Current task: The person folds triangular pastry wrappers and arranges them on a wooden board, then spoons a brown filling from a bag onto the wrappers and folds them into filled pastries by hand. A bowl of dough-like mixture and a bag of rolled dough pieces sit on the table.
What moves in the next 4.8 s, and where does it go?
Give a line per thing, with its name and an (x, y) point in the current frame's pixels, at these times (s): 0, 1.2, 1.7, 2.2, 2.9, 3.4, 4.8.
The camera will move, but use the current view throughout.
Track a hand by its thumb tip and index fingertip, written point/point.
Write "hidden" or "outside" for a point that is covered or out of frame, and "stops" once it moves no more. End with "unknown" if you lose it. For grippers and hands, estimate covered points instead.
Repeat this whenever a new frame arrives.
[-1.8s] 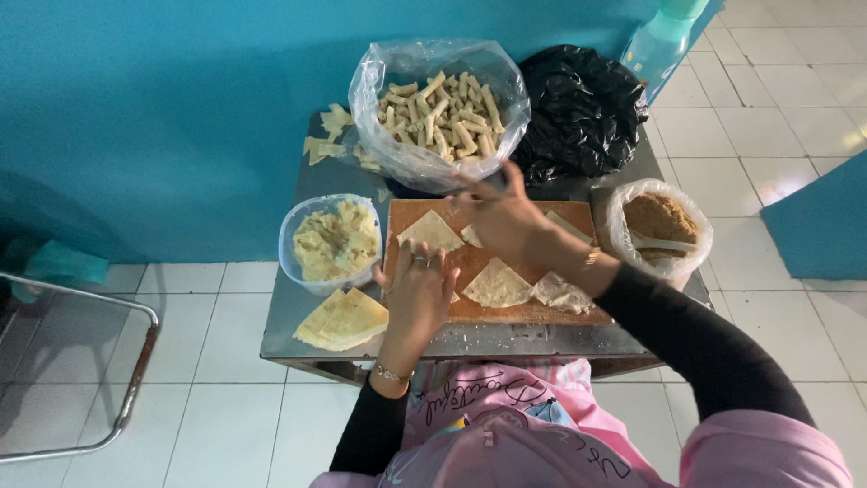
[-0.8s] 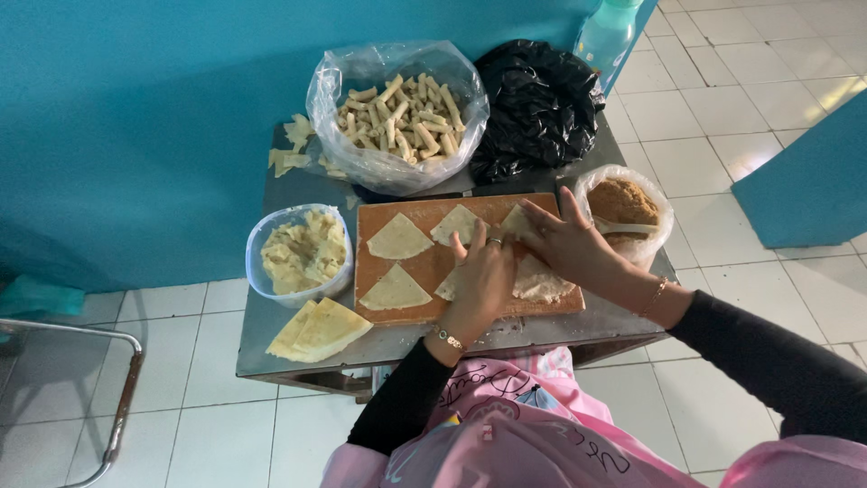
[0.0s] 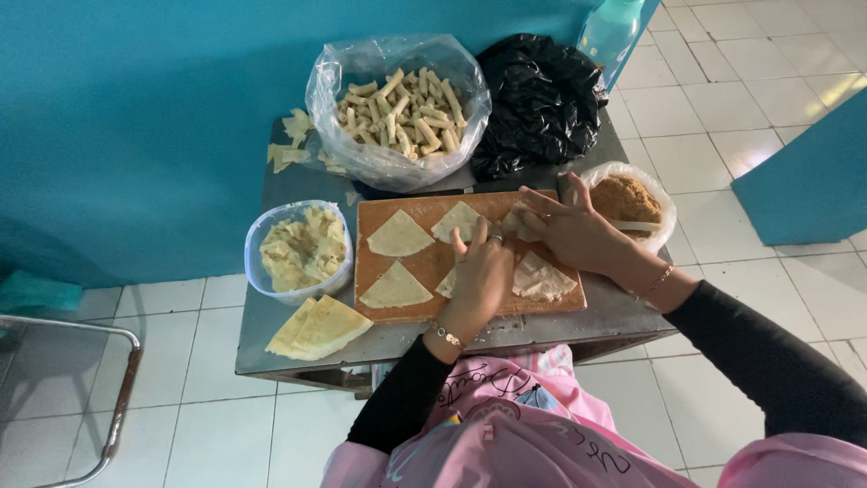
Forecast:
white plastic spoon: (631, 225) (631, 225) (611, 212) (627, 225) (590, 205) (499, 254) (454, 258)
left hand: (515, 258)/(506, 225) (490, 324)/(495, 304) (491, 324)/(496, 308) (490, 325)/(496, 307) (451, 307)/(453, 293) (440, 306)/(443, 288) (387, 314)/(399, 290)
right hand: (537, 246)/(520, 224) (642, 232)/(649, 228) (626, 217)/(627, 205) (648, 211)/(640, 213) (634, 195)/(625, 196) (528, 244)/(526, 242) (486, 251)/(489, 254)

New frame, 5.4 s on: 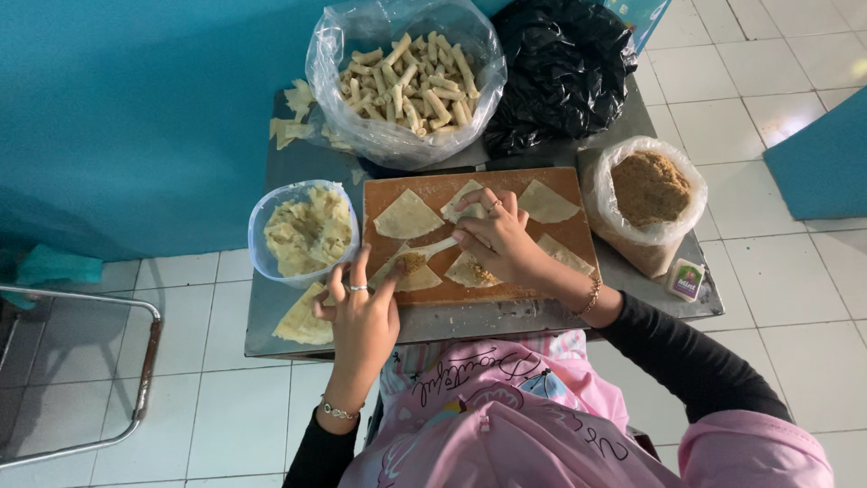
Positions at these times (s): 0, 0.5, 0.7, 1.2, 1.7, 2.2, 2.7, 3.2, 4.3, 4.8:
white plastic spoon: (428, 251) (427, 250) (429, 247) (434, 195) (434, 198) (434, 197) (455, 183) (492, 183) (489, 185) (497, 183)
left hand: (387, 298)/(401, 273) (388, 300)/(397, 280) (391, 297)/(396, 278) (394, 245)/(407, 222) (387, 240)/(408, 209) (383, 247)/(404, 220) (409, 234)/(425, 209) (443, 226)/(467, 192) (443, 233)/(460, 207) (450, 235)/(464, 207)
right hand: (458, 242)/(459, 240) (458, 241)/(458, 239) (460, 237)/(462, 237) (463, 186)/(464, 185) (460, 187)/(463, 188) (458, 182)/(460, 183) (488, 174)/(490, 169) (521, 174)/(522, 174) (519, 176)/(518, 175) (527, 175)/(527, 174)

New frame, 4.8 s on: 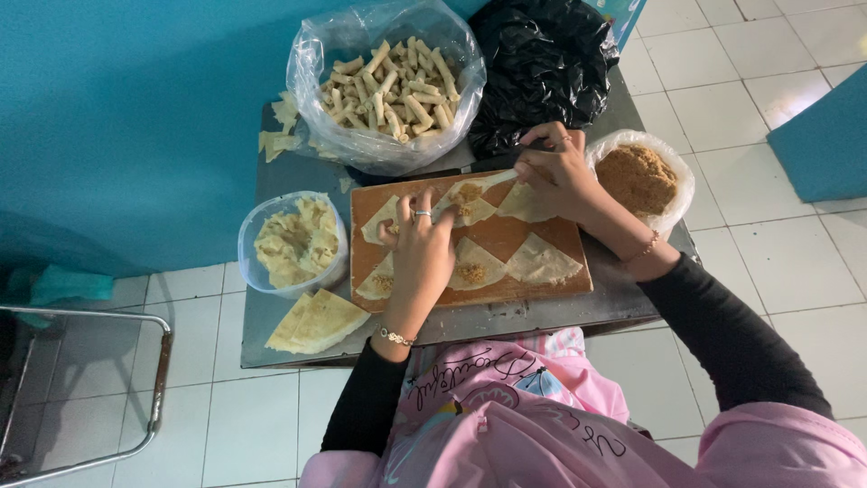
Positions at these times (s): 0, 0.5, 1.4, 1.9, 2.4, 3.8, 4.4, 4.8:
white plastic spoon: (488, 183) (560, 240) (559, 255) (568, 211) (550, 188) (565, 190) (635, 196) (635, 196)
left hand: (444, 237)/(456, 208) (506, 282)/(539, 251) (500, 290)/(531, 271) (495, 263)/(525, 234) (503, 215)/(543, 189) (500, 224)/(520, 201) (485, 252)/(475, 247) (438, 280)/(426, 270)
right hand: (518, 173)/(517, 172) (609, 240)/(608, 244) (603, 260)/(604, 257) (609, 215)/(612, 211) (579, 188)/(582, 185) (600, 192)/(602, 184) (668, 219)/(680, 202) (520, 277)/(520, 257)

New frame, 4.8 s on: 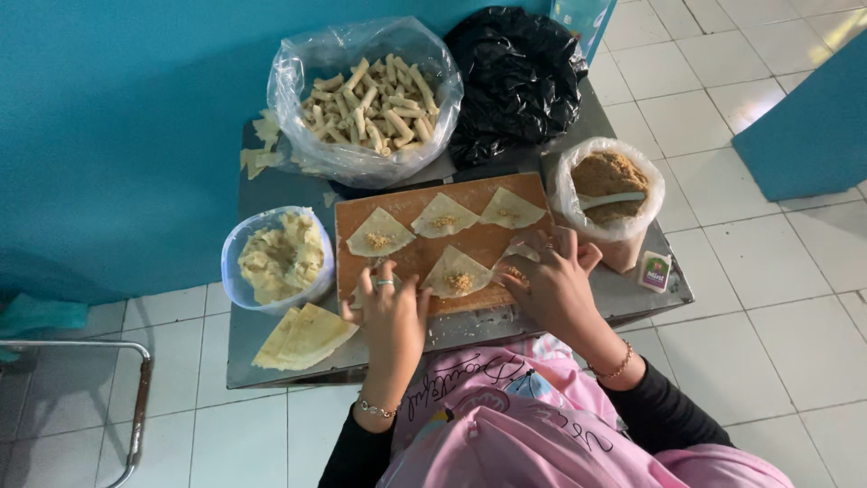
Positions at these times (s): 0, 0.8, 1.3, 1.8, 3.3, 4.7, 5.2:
left hand: (425, 290)/(414, 280) (428, 291)/(422, 271) (439, 292)/(432, 277) (451, 283)/(452, 263) (456, 280)/(453, 277) (448, 279)/(447, 267) (448, 280)/(449, 269)
right hand: (506, 282)/(505, 263) (490, 280)/(497, 262) (482, 277)/(486, 261) (473, 291)/(472, 262) (472, 282)/(478, 259) (469, 282)/(459, 273) (469, 286)/(457, 272)

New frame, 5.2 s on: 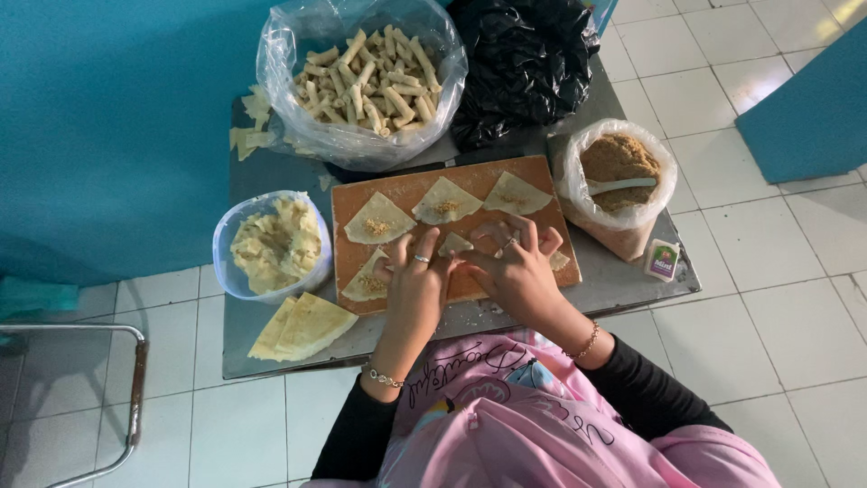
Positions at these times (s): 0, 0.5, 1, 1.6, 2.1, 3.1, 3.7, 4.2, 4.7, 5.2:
triangular pastry wrapper: (455, 249) (456, 246) (450, 237) (449, 229) (447, 260) hidden hidden hidden hidden hidden
wrinkled triangular pastry wrapper: (558, 260) (558, 260) (558, 260) (558, 260) (558, 260) (528, 257) (530, 251) (529, 251) (526, 245) (526, 244)
left hand: (449, 266)/(450, 255) (444, 279)/(449, 246) (441, 276)/(444, 238) (430, 261)/(438, 225) (400, 270)/(400, 243) (506, 269)/(496, 258) (528, 266)/(533, 239) (529, 277)/(522, 257) (520, 264)/(520, 256) (513, 259)/(516, 239)
right hand: (470, 273)/(459, 258) (477, 269)/(461, 250) (473, 265)/(456, 230) (461, 246)/(455, 231) (462, 251)/(449, 236) (552, 266)/(566, 247) (542, 272)/(547, 239) (545, 281)/(547, 235) (545, 276)/(539, 246) (540, 269)/(531, 254)

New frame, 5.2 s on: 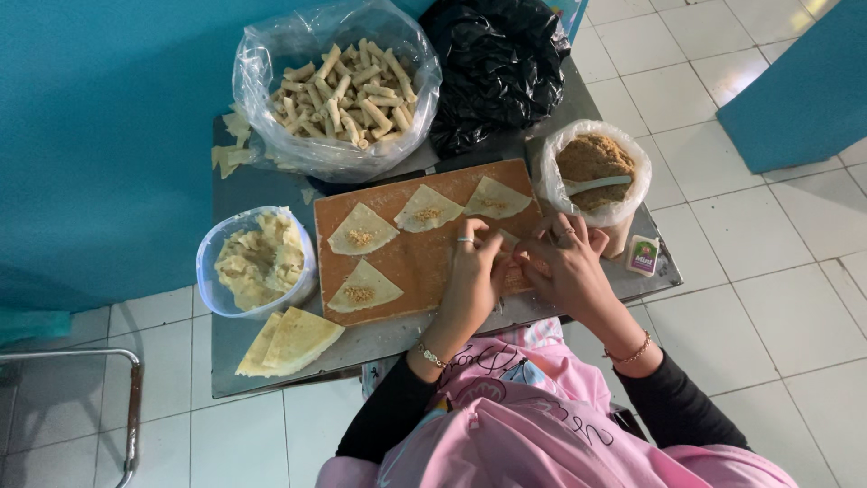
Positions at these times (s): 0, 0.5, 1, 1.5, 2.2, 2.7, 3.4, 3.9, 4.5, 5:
wrinkled triangular pastry wrapper: (509, 245) (508, 248) (505, 245) (503, 239) (492, 228) (464, 293) hidden hidden hidden hidden
left hand: (501, 261)/(502, 241) (503, 266)/(504, 249) (496, 266)/(499, 252) (488, 266)/(497, 235) (466, 259)/(481, 220) (338, 304)/(332, 290) (348, 298)/(340, 293) (355, 295)/(351, 291) (364, 292)/(366, 270) (355, 303)/(370, 287)
right hand: (528, 269)/(517, 255) (526, 275)/(518, 256) (523, 264)/(515, 249) (528, 260)/(511, 236) (513, 246)/(499, 226) (464, 300)/(459, 289) (416, 290)/(421, 270) (400, 291)/(401, 279) (387, 294)/(382, 262) (384, 305)/(373, 263)

